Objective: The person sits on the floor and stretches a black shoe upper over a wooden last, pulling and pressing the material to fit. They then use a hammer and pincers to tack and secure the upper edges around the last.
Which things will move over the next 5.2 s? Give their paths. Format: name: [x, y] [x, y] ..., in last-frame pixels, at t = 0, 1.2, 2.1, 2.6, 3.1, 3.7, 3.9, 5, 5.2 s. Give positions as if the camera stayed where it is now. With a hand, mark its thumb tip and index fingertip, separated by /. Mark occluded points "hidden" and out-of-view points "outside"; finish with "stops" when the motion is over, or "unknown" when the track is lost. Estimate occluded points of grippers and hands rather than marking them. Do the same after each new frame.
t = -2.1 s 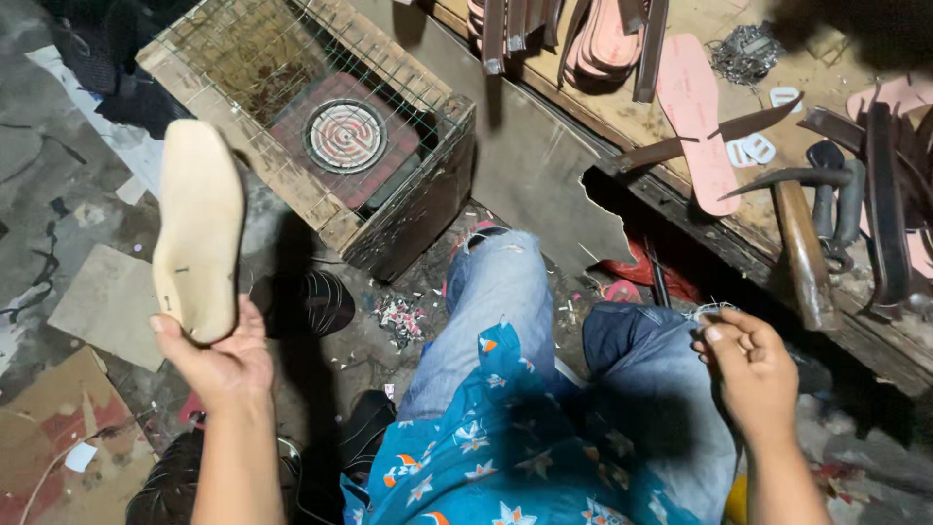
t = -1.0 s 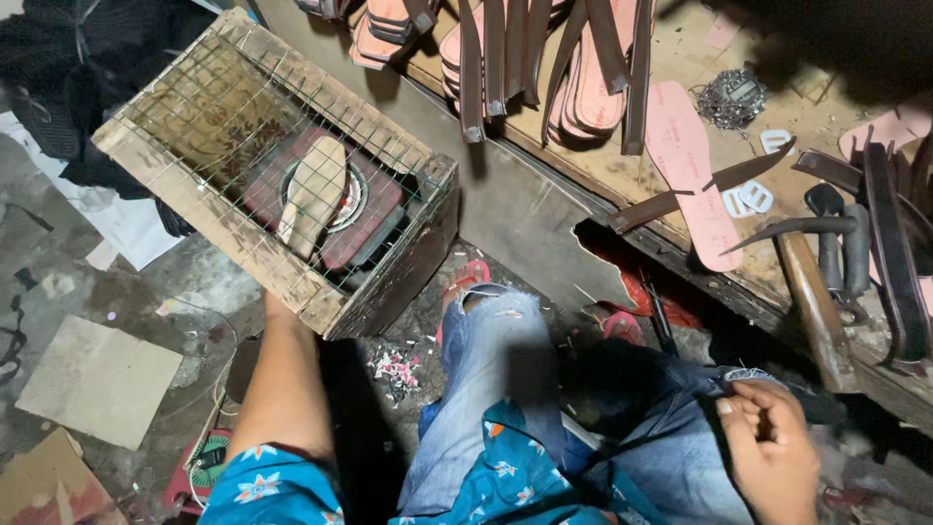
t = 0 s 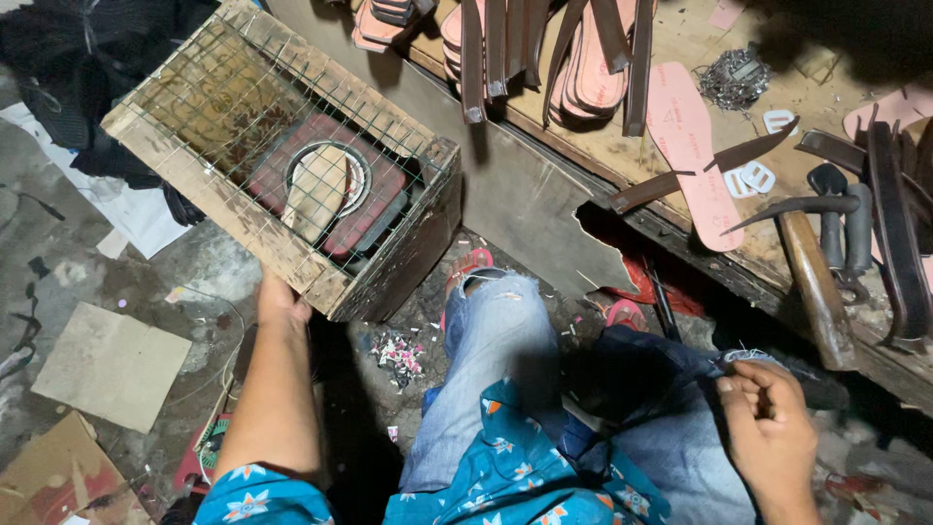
wooden shoe last: [316, 195] [187, 361] [631, 468] [616, 440] [606, 422] [623, 426] [623, 437] [623, 457] [622, 455]
red-handled scissors: hidden hidden outside outside outside outside [813, 492] [785, 509] [794, 514]
left hand: [258, 231]/[295, 231] [149, 409]/[189, 366] [544, 457]/[541, 342] [654, 435]/[654, 380] [644, 413]/[649, 364] [670, 423]/[679, 383] [674, 443]/[679, 399] [677, 489]/[687, 443] [677, 485]/[687, 437]
right hand: [726, 386]/[738, 368] [703, 401]/[710, 382] [672, 490]/[696, 434] outside outside [902, 479]/[932, 434] [748, 505]/[777, 464] outside/[750, 483] outside/[744, 492]

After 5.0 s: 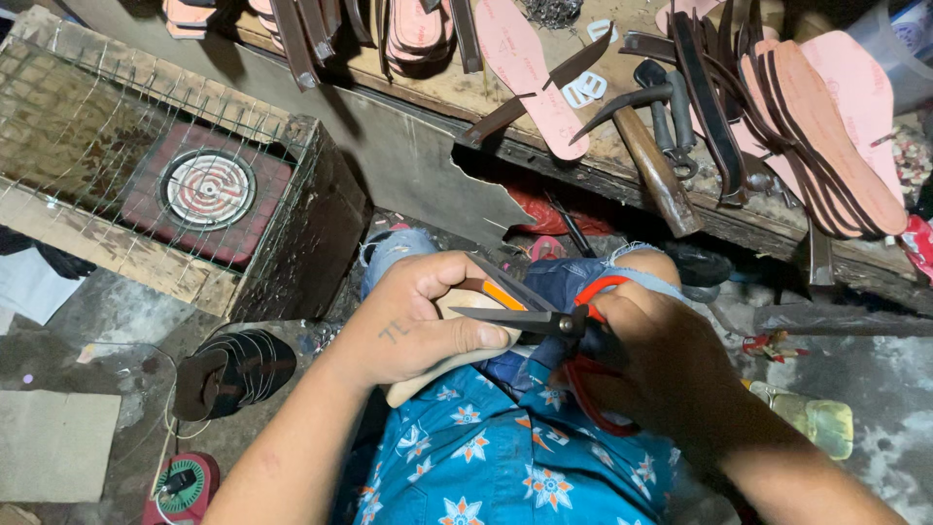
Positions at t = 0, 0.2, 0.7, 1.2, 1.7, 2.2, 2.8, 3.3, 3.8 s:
wooden shoe last: [455, 332] [455, 331] [459, 332] [460, 331] [440, 327] [441, 327] [472, 348] [476, 344] [497, 301]
red-handled scissors: [561, 325] [564, 326] [570, 327] [604, 312] [554, 325] [561, 322] [599, 338] [609, 323] [596, 273]
left hand: [499, 343]/[509, 307] [499, 340]/[508, 302] [502, 342]/[516, 302] [497, 336]/[504, 300] [469, 326]/[473, 284] [473, 330]/[478, 287] [514, 374]/[528, 333] [512, 359]/[524, 311] [522, 366]/[456, 253]
right hand: [569, 390]/[583, 330] [563, 394]/[579, 339] [570, 392]/[607, 348] [593, 371]/[621, 335] [547, 384]/[573, 342] [552, 382]/[569, 345] [624, 390]/[648, 336] [611, 381]/[635, 349] [572, 331]/[552, 305]

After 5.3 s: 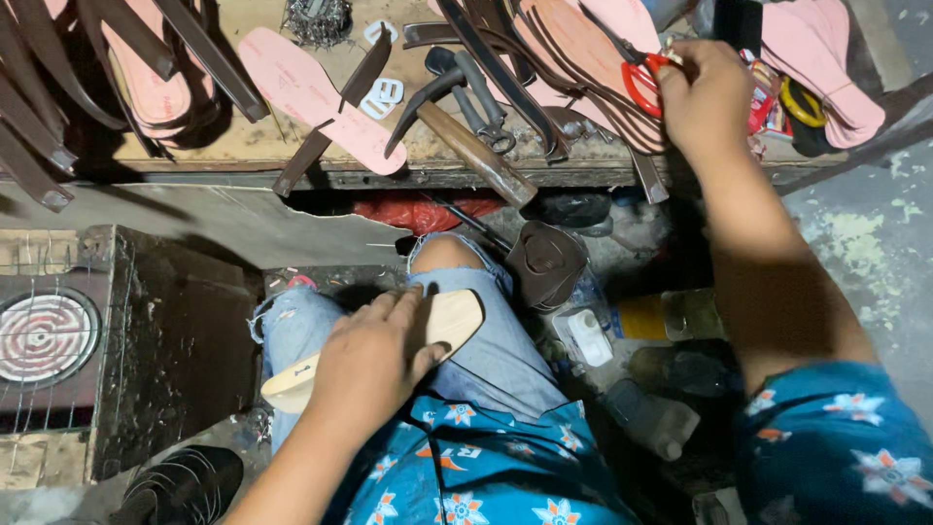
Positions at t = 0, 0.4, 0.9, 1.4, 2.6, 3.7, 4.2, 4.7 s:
wooden shoe last: [379, 347] [402, 338] [418, 323] [421, 321] [330, 395] [330, 395] [330, 395] [344, 373]
black shoe upper with brown trim: [547, 262] [547, 262] [553, 241] [554, 239] [344, 440] [303, 391] [281, 402] outside
left hand: [437, 353]/[412, 288] [359, 367]/[327, 336] [367, 355]/[339, 332] [370, 352]/[342, 328] [281, 450]/[272, 384] [277, 471]/[251, 401] [289, 485]/[217, 408] outside
right hand: [666, 72]/[674, 55] [530, 306]/[535, 274] [533, 272]/[543, 267] [564, 241]/[572, 234] [464, 359]/[461, 311] [445, 309]/[436, 283] [449, 311]/[429, 291] [405, 321]/[398, 301]

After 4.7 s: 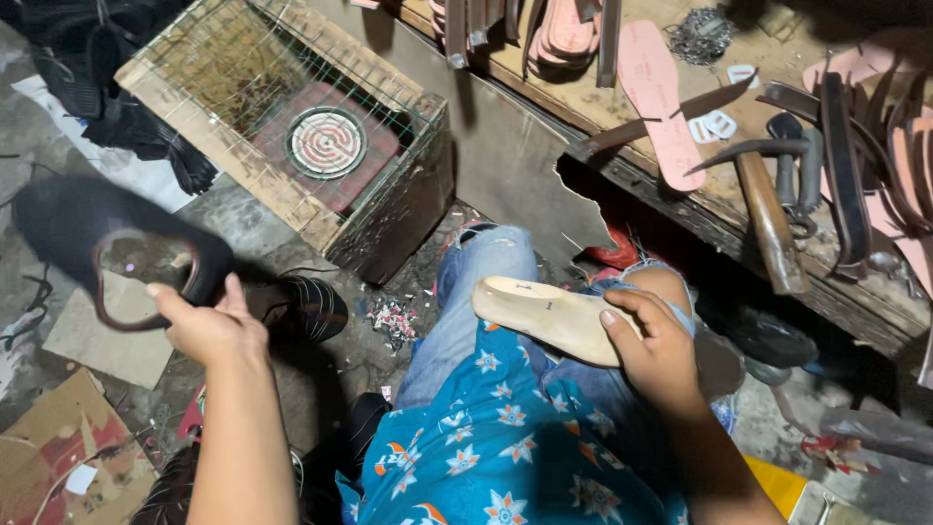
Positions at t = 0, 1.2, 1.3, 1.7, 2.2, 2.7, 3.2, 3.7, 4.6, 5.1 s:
wooden shoe last: [557, 319] [545, 302] [545, 302] [545, 304] [541, 298] [541, 300] [542, 301] [543, 306] [568, 322] [568, 322]
black shoe upper with brown trim: [120, 241] [329, 160] [322, 159] [318, 156] [297, 130] [333, 141] [330, 147] [320, 155] [581, 300] [591, 302]
left hand: [153, 281]/[174, 290] [296, 176]/[315, 181] [295, 178]/[313, 181] [292, 177]/[311, 178] [273, 164]/[299, 160] [289, 158]/[309, 167] [287, 168]/[315, 177] [277, 182]/[297, 183] [479, 334]/[493, 292] [493, 302]/[500, 272]
right hand: [609, 317]/[611, 298] [605, 314]/[606, 294] [605, 314]/[605, 294] [605, 314]/[607, 295] [603, 314]/[606, 293] [603, 313]/[606, 293] [605, 315]/[605, 294] [602, 310]/[603, 292] [686, 329]/[675, 298] [712, 329]/[705, 323]

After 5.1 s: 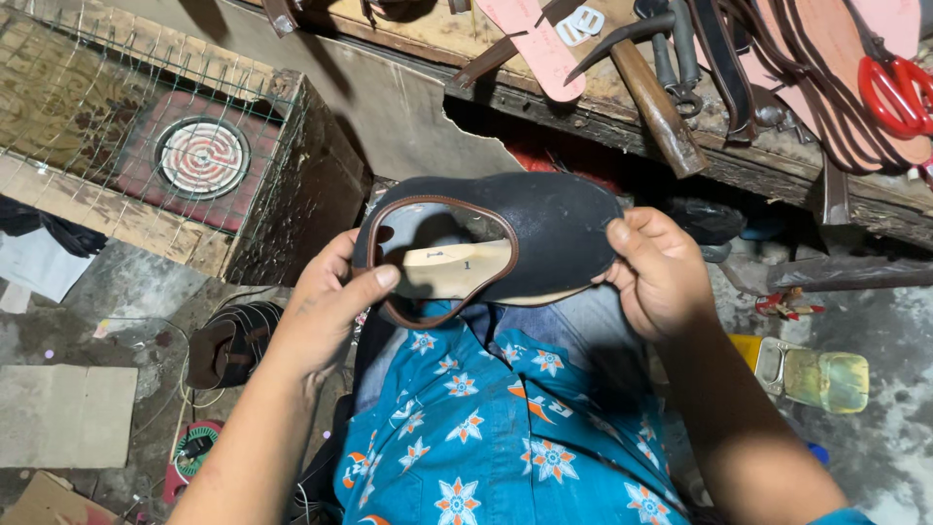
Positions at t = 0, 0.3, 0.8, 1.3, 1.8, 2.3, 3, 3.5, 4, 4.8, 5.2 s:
wooden shoe last: [474, 270] [474, 270] [497, 265] [494, 269] [540, 260] [544, 256] [543, 254] [541, 254] [570, 280] [514, 300] [477, 252]
black shoe upper with brown trim: [496, 241] [495, 254] [506, 268] [503, 270] [549, 262] [551, 259] [550, 259] [548, 259] [578, 274] [514, 278] [478, 236]
left hand: [391, 273]/[397, 239] [363, 249]/[366, 236] [396, 258]/[375, 247] [391, 273]/[381, 260] [424, 259]/[430, 256] [435, 246]/[451, 257] [436, 248]/[456, 254] [434, 244]/[452, 255] [474, 315]/[493, 288] [531, 185]/[525, 161] [468, 129]/[466, 134]
right hand: [619, 231]/[612, 227] [616, 237]/[610, 241] [613, 257]/[608, 265] [610, 261]/[608, 263] [654, 246]/[656, 248] [660, 250]/[658, 250] [657, 247]/[656, 251] [653, 250]/[652, 254] [672, 199]/[672, 201] [524, 143]/[521, 128] [519, 138]/[515, 111]

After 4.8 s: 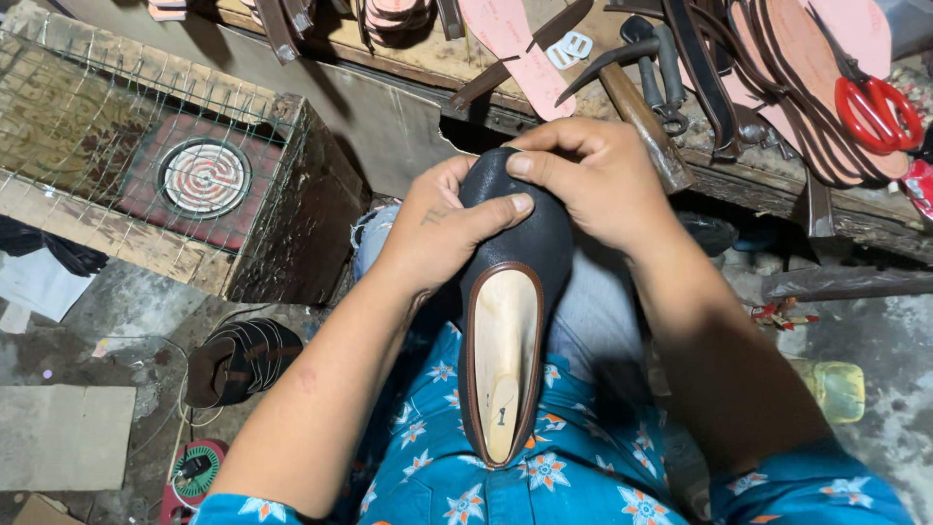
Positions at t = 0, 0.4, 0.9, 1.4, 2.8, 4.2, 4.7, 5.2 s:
wooden shoe last: [509, 314] [476, 266] [416, 232] [409, 223] [514, 287] [420, 201] [408, 200] [400, 192]
black shoe upper with brown trim: [510, 292] [475, 252] [417, 224] [390, 187] [520, 279] [418, 192] [406, 194] [399, 184]
grey-handled pincers: [662, 79] [662, 79] [662, 79] [662, 79] [662, 79] [663, 78] [659, 66] [696, 21]
left hand: [524, 202]/[519, 179] [464, 149]/[462, 154] [377, 140]/[384, 154] [373, 124]/[351, 120] [528, 266]/[530, 227] [422, 201]/[417, 158] [408, 192]/[401, 156] [398, 173]/[390, 139]
right hand: [517, 162]/[514, 148] [513, 157]/[509, 131] [501, 279]/[483, 260] [506, 256]/[501, 205] [542, 214]/[533, 183] [660, 107]/[686, 103] [651, 109]/[692, 92] [699, 71]/[726, 52]

